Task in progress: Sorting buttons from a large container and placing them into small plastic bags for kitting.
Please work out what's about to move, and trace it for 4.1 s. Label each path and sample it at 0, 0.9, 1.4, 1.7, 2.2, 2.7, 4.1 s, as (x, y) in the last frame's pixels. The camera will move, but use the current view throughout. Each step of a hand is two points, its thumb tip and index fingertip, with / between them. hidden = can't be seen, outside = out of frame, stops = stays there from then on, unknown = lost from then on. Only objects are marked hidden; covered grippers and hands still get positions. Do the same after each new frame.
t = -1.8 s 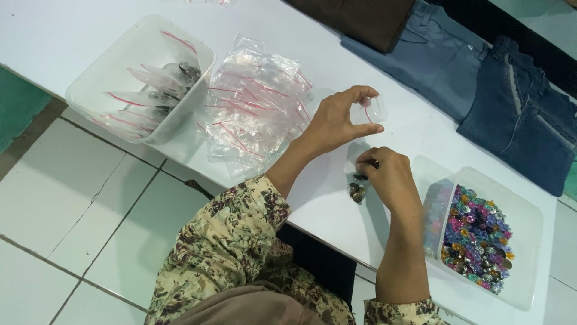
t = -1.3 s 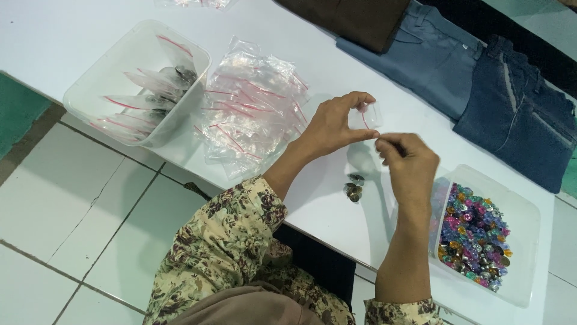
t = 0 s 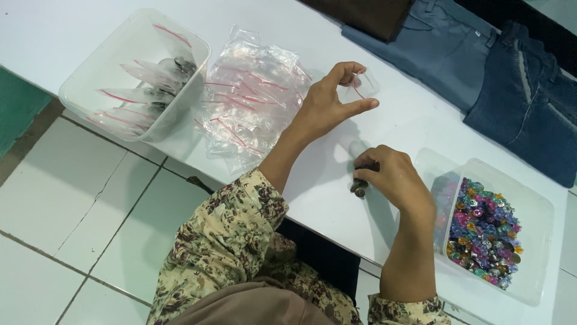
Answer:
small clear zip bag with red seal: (362, 86) (381, 118) (381, 119) (368, 92) (365, 91) (371, 100) (370, 102)
dark metallic button: (376, 158) (400, 135) hidden hidden hidden hidden hidden
left hand: (376, 106)/(361, 71) (389, 140)/(385, 103) (390, 141)/(385, 104) (378, 112)/(368, 76) (376, 110)/(365, 75) (380, 121)/(373, 85) (380, 122)/(371, 89)
right hand: (355, 171)/(358, 162) (401, 118)/(404, 116) (395, 119)/(400, 108) (375, 144)/(379, 142) (350, 182)/(351, 177) (352, 161)/(351, 154) (373, 152)/(378, 141)

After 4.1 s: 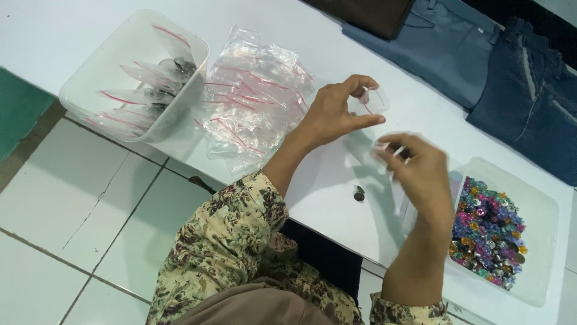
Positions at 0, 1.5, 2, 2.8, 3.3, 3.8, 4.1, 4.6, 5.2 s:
small clear zip bag with red seal: (372, 101) (381, 122) (387, 122) (391, 110) (405, 105) (407, 112) (406, 118) (403, 109) (402, 109)
dark metallic button: (359, 195) (393, 125) hidden hidden hidden hidden hidden hidden hidden
left hand: (382, 121)/(373, 87) (389, 147)/(389, 110) (392, 143)/(390, 114) (382, 91)/(402, 92) (389, 125)/(391, 104) (384, 138)/(379, 129) (394, 132)/(392, 124) (391, 111)/(392, 113) (391, 129)/(391, 125)
right hand: (375, 151)/(380, 140) (398, 121)/(399, 108) (414, 117)/(415, 104) (394, 119)/(393, 117) (398, 113)/(396, 114) (397, 116)/(397, 113) (395, 115)/(401, 114) (394, 115)/(396, 119) (401, 114)/(399, 114)

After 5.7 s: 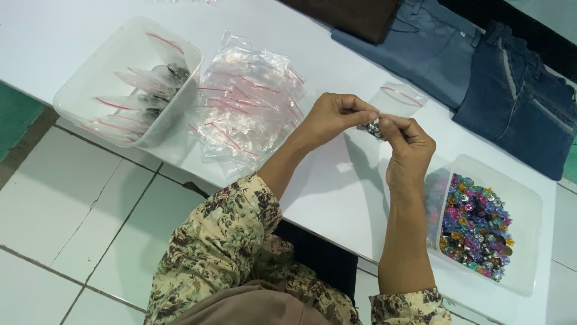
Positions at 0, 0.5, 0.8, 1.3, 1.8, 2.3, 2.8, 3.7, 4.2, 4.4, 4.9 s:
small clear zip bag with red seal: (390, 108) (393, 113) (391, 113) (389, 117) (381, 116) (380, 115) (381, 117) (367, 127) stops
left hand: (380, 117)/(380, 114) (381, 129)/(384, 121) (383, 136)/(382, 128) (383, 138)/(379, 136) (379, 114)/(380, 111) (378, 113)/(379, 112) (380, 114)/(381, 113) (377, 114)/(378, 113) (375, 123)/(375, 117) (372, 120)/(371, 118) (374, 118)/(371, 116)
right hand: (382, 117)/(384, 116) (391, 114)/(392, 113) (391, 114)/(390, 114) (382, 116)/(385, 116) (396, 113)/(389, 117) (371, 122)/(375, 124) (361, 126)/(367, 125) (378, 117)/(379, 117) (374, 119)/(379, 117) (380, 119)/(382, 119) (372, 122)/(379, 118)

